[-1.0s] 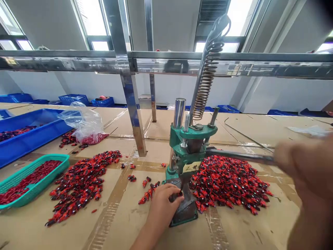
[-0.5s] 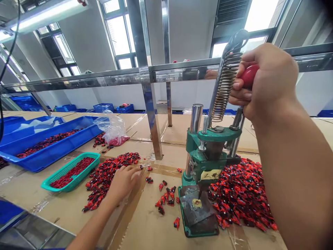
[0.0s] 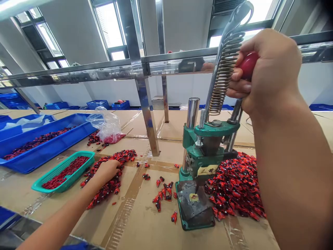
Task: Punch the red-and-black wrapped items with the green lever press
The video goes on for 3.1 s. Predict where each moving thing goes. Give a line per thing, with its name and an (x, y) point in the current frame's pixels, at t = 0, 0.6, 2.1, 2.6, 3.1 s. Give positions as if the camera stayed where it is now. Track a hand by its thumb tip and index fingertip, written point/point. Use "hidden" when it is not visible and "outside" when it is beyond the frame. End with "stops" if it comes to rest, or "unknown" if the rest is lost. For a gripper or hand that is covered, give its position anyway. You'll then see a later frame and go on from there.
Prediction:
red-and-black wrapped item: hidden (194, 193) (195, 196) (169, 196) hidden
left hand: (119, 169)/(120, 168) (195, 196)/(198, 196) (198, 204)/(199, 196) (172, 205)/(174, 191) (117, 179)/(123, 179)

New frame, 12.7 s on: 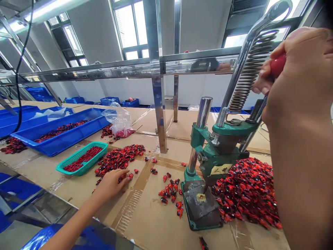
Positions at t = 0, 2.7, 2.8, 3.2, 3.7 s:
steel press lever with red knob: (260, 112) hidden hidden (243, 116) (240, 118)
red-and-black wrapped item: (130, 176) (202, 194) (201, 193) (183, 196) hidden
left hand: (128, 177)/(130, 172) (204, 198)/(205, 196) (204, 198)/(206, 197) (186, 199)/(188, 192) (129, 172)/(143, 173)

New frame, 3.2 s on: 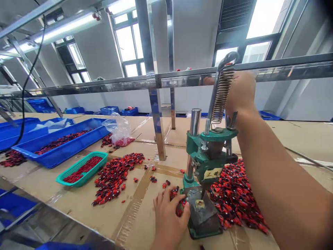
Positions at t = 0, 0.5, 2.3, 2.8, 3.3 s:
steel press lever with red knob: (228, 125) (227, 126) (244, 194) (248, 134) (232, 121)
red-and-black wrapped item: hidden hidden (200, 202) (193, 202) hidden
left hand: (185, 205)/(187, 198) (129, 181)/(143, 181) (203, 206)/(201, 200) (197, 206)/(194, 203) (128, 180)/(131, 181)
right hand: (221, 79)/(220, 96) (220, 78)/(216, 94) outside (259, 69)/(248, 85) (233, 81)/(232, 90)

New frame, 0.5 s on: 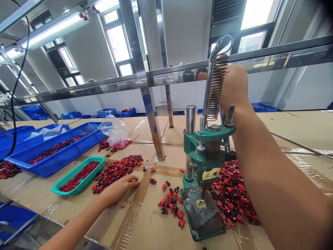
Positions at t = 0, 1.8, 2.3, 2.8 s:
steel press lever with red knob: (225, 122) (247, 192) (248, 129) (229, 116)
red-and-black wrapped item: hidden (202, 202) (194, 203) hidden
left hand: (128, 185)/(142, 184) (205, 207)/(203, 200) (199, 207)/(196, 204) (126, 184)/(130, 185)
right hand: (214, 70)/(210, 88) outside (256, 53)/(244, 73) (227, 71)/(227, 81)

